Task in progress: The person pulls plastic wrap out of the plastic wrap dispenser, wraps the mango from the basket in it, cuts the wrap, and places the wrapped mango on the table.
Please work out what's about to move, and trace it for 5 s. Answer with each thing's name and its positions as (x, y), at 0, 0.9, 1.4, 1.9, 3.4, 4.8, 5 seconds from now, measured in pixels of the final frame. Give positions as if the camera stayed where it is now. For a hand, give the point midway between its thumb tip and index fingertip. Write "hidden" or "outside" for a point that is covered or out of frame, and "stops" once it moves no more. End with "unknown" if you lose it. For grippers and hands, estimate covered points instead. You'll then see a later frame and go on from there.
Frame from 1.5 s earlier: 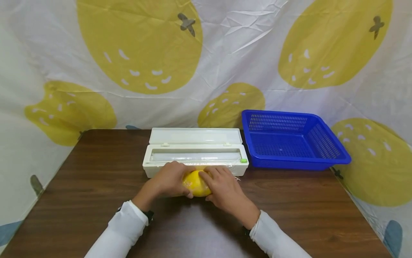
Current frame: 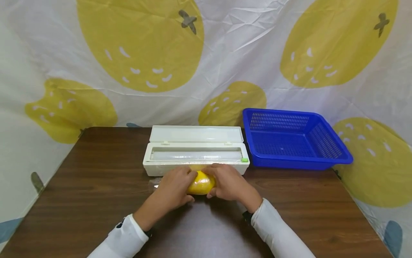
left hand: (192, 184) (190, 180) (191, 178) stops

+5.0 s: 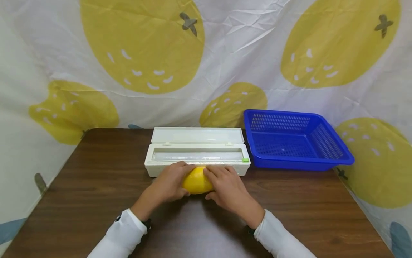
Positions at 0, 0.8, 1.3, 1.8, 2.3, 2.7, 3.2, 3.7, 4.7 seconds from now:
left hand: (191, 177) (193, 178) (193, 180) (193, 180) (194, 185) (192, 183) stops

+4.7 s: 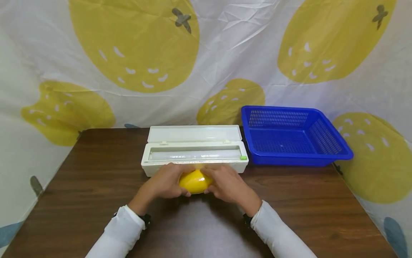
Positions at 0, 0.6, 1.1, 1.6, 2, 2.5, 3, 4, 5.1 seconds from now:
clear plastic wrap sheet: (195, 176) (194, 176) (194, 176) (196, 182) (200, 182) (198, 182) (198, 182) (189, 181) (189, 181)
left hand: (192, 180) (192, 177) (193, 177) (192, 187) (191, 184) (194, 181) (193, 181) (235, 158) unknown
right hand: (200, 177) (200, 176) (199, 175) (202, 182) (229, 155) stops

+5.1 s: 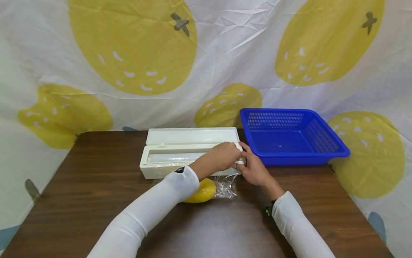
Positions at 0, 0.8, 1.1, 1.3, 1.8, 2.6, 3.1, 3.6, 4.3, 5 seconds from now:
yellow mango: (196, 191) (196, 191) (196, 191) (196, 191) (196, 191) (196, 191) (188, 189) (191, 187) (209, 177) (212, 185)
clear plastic wrap sheet: (210, 185) (210, 185) (210, 185) (210, 185) (210, 185) (210, 185) (194, 186) (197, 186) (212, 177) (213, 184)
right hand: (228, 160) (227, 161) (227, 161) (227, 161) (227, 161) (229, 158) (230, 162) (229, 169) (209, 169) (205, 181)

